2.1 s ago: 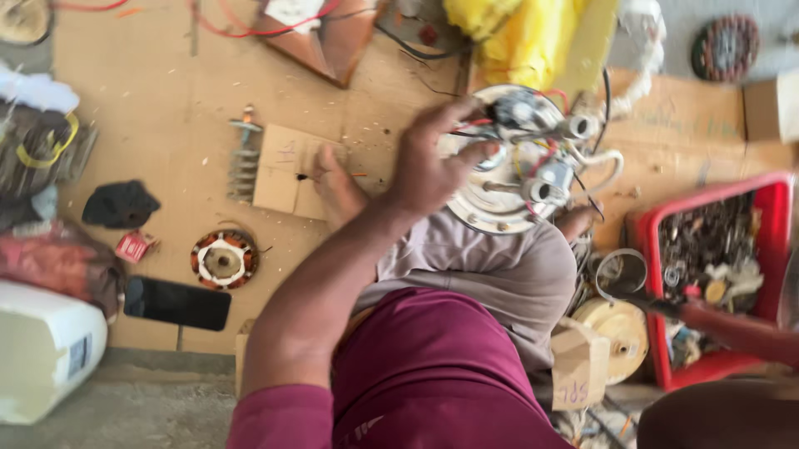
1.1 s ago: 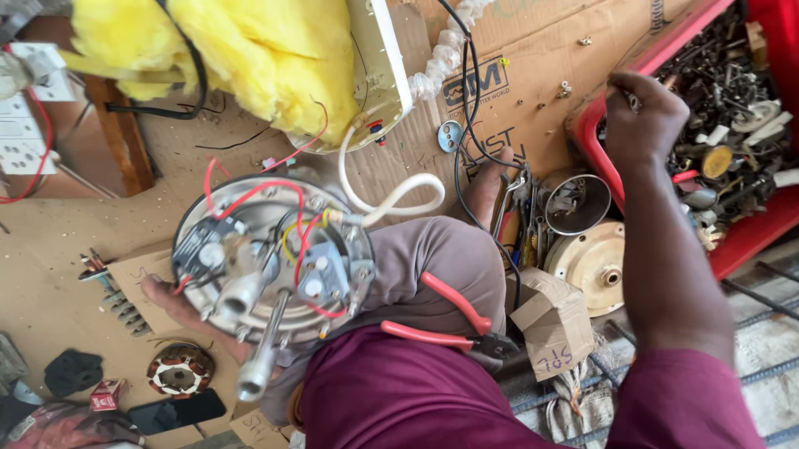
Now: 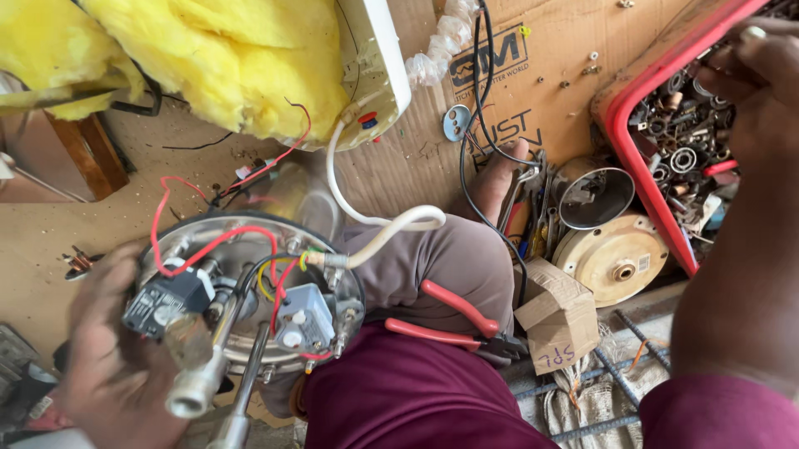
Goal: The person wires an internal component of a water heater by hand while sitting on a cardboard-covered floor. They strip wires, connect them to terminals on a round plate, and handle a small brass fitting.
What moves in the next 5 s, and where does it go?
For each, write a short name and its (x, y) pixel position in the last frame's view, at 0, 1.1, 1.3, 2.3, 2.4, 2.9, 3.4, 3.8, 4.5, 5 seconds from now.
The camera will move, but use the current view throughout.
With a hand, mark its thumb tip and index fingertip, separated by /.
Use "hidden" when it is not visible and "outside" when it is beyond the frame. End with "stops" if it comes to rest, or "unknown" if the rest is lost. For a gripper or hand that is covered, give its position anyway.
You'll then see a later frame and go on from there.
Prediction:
water heater tank with round wired plate: (247, 293) (231, 340) (224, 351) (215, 371) (212, 376) (206, 387) (203, 401) stops
small metal nut: (753, 34) (375, 387) (283, 373) (242, 363) stops
left hand: (202, 323)/(127, 279) (226, 424)/(169, 420) (236, 424)/(172, 423) (251, 411)/(172, 414) (251, 411)/(166, 419) (253, 411)/(172, 419) (246, 419)/(176, 397) (237, 424)/(242, 394) outside outside
right hand: (741, 61)/(734, 57) (382, 401)/(380, 381) (288, 390)/(287, 371) (250, 386)/(255, 356) (262, 378)/(269, 343) (259, 380)/(260, 356) (301, 415)/(298, 399) (288, 404)/(283, 376) (272, 417)/(260, 395) outside/(249, 427)

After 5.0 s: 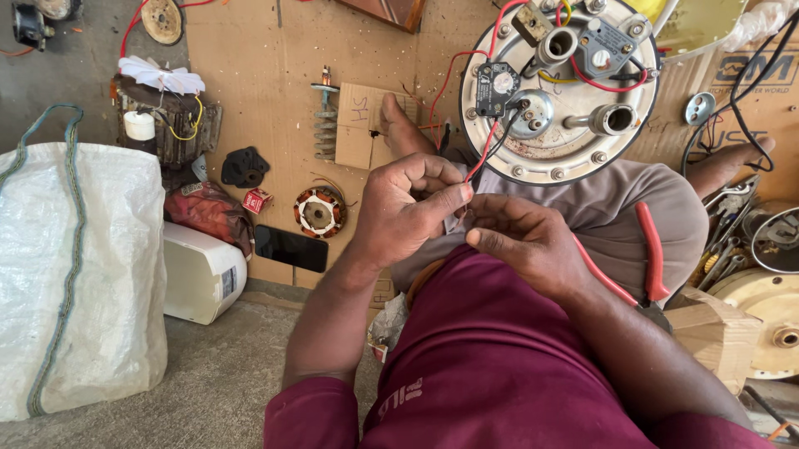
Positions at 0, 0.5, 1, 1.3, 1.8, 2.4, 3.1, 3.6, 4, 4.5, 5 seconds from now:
left hand: (465, 190)/(462, 182) (527, 207)/(534, 184) (528, 216)/(531, 216) (533, 200)/(532, 201) (544, 199)/(539, 200) (547, 192)/(550, 189) (555, 183)/(555, 179) (528, 176)/(530, 173) (533, 190)/(535, 187) (533, 183)/(527, 182) (516, 176)/(519, 171)
right hand: (478, 235)/(470, 206) (519, 210)/(521, 204) (567, 227)/(555, 244) (703, 189)/(701, 166) (563, 219)/(562, 199) (591, 159)/(587, 213) (570, 179)/(565, 181) outside (556, 211)/(548, 184) (553, 168)/(559, 178) (613, 173)/(600, 158)

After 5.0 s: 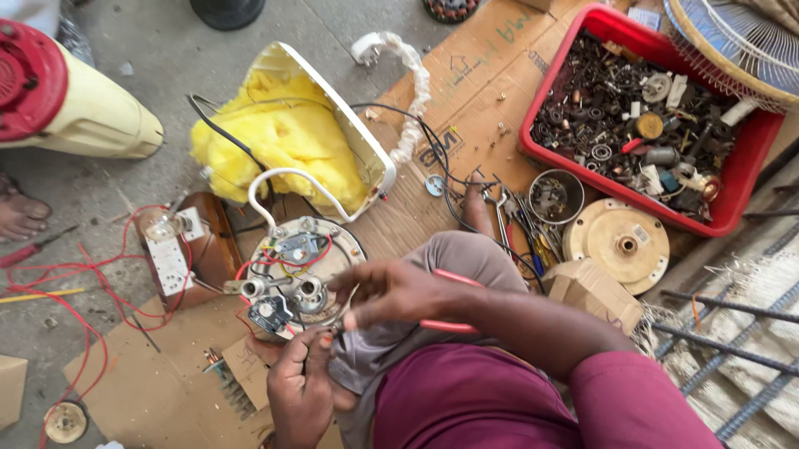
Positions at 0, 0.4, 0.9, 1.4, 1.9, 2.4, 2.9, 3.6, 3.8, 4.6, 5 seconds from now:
right hand: (347, 303)/(346, 295) (331, 317)/(341, 315) (364, 295)/(363, 311) (363, 326)/(343, 315) (351, 308)/(373, 318) (369, 295)/(358, 288) (342, 330)/(328, 320) (336, 299)/(368, 320) (355, 282)/(384, 314) (341, 314)/(353, 317) (367, 280)/(395, 307)

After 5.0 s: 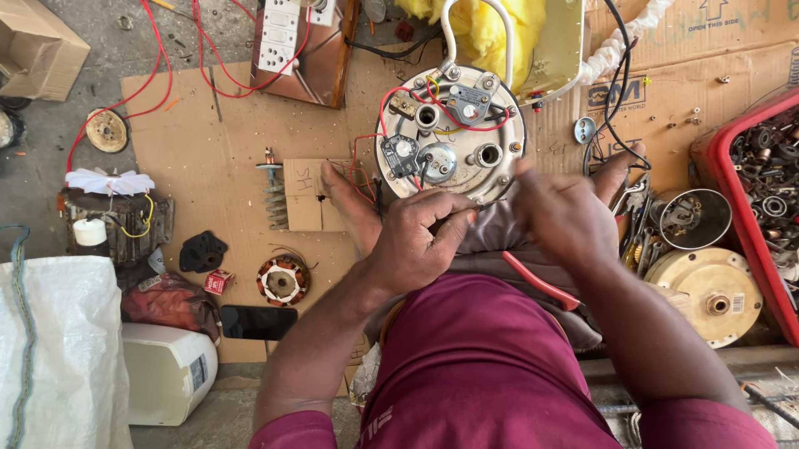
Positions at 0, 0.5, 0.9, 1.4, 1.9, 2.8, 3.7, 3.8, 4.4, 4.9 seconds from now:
left hand: (469, 214)/(473, 208) (469, 213)/(475, 206) (470, 214)/(474, 207) (470, 214)/(475, 210) (467, 222)/(464, 221) (468, 216)/(467, 220) (453, 208)/(445, 221) (455, 213)/(450, 224) (470, 221)/(465, 224) (481, 223)/(489, 203)
right hand: (522, 174)/(525, 220) (512, 213)/(508, 186) (525, 181)/(529, 194) (496, 226)/(485, 186) (489, 226)/(494, 228) (520, 222)/(504, 185) (602, 167)/(603, 150) (563, 196)/(557, 164) (502, 228)/(495, 215) (596, 233)/(593, 222)

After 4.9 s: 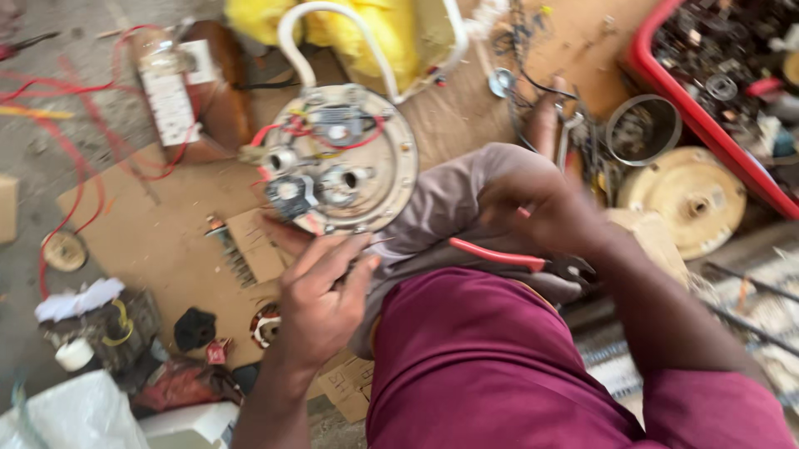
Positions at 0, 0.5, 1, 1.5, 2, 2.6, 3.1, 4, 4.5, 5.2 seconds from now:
small yellow screwdriver: hidden (593, 171) (593, 171) (626, 184) (554, 144) (564, 41) (608, 26) (476, 144) (455, 210) (449, 220)
small brass fitting: hidden hidden hidden hidden hidden hidden hidden (391, 214) (389, 220) (391, 232)
left hand: (371, 258)/(368, 238) (375, 253)/(374, 233) (379, 256)/(367, 239) (363, 268)/(359, 247) (369, 275)/(356, 264) (292, 238)/(255, 211) (359, 170)/(312, 101) (389, 228)/(388, 212) (386, 232)/(386, 221) (383, 238)/(387, 232)
right hand: (502, 208)/(494, 198) (599, 182)/(596, 176) (588, 187)/(600, 188) (639, 213)/(640, 212) (550, 175)/(537, 168) (556, 44)/(565, 40) (569, 36)/(564, 44) (486, 167)/(470, 130) (489, 221)/(464, 198) (473, 214)/(451, 211)

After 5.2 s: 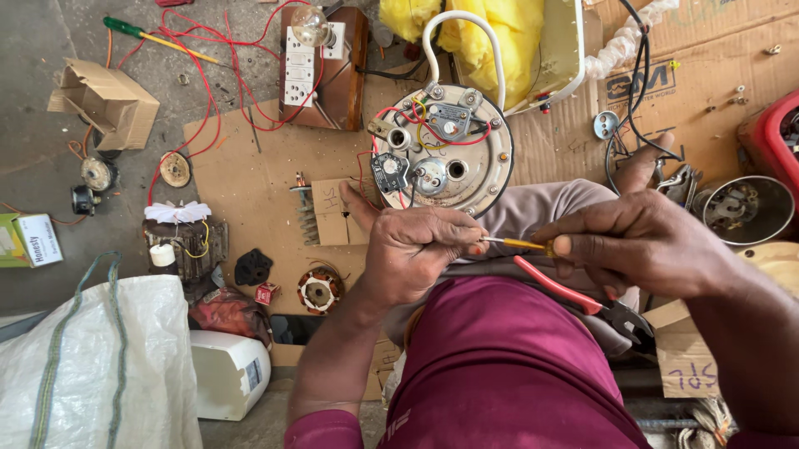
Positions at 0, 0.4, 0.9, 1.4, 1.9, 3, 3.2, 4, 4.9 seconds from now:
small yellow screwdriver: (534, 246) (530, 250) (687, 223) (684, 246) (684, 246) hidden hidden hidden hidden
small brass fitting: (479, 238) (530, 224) (593, 207) (630, 146) (632, 133) (657, 131) (664, 135) (678, 140) (661, 135)
tiny screw: hidden hidden hidden hidden hidden (697, 130) (687, 134) (697, 132) (663, 137)
left hand: (469, 241)/(477, 237) (470, 246)/(482, 240) (583, 214)/(587, 201) (629, 154)/(627, 143) (630, 140)/(625, 128) (648, 140)/(650, 125) (656, 142)/(659, 128) (659, 155)/(663, 143) (661, 145)/(664, 130)
right hand: (562, 248)/(539, 238) (563, 265)/(548, 246) (691, 230)/(681, 213) (730, 217)/(725, 215) outside (706, 141)/(710, 129) (699, 145)/(700, 134) (708, 141)/(714, 130) (670, 146)/(674, 140)

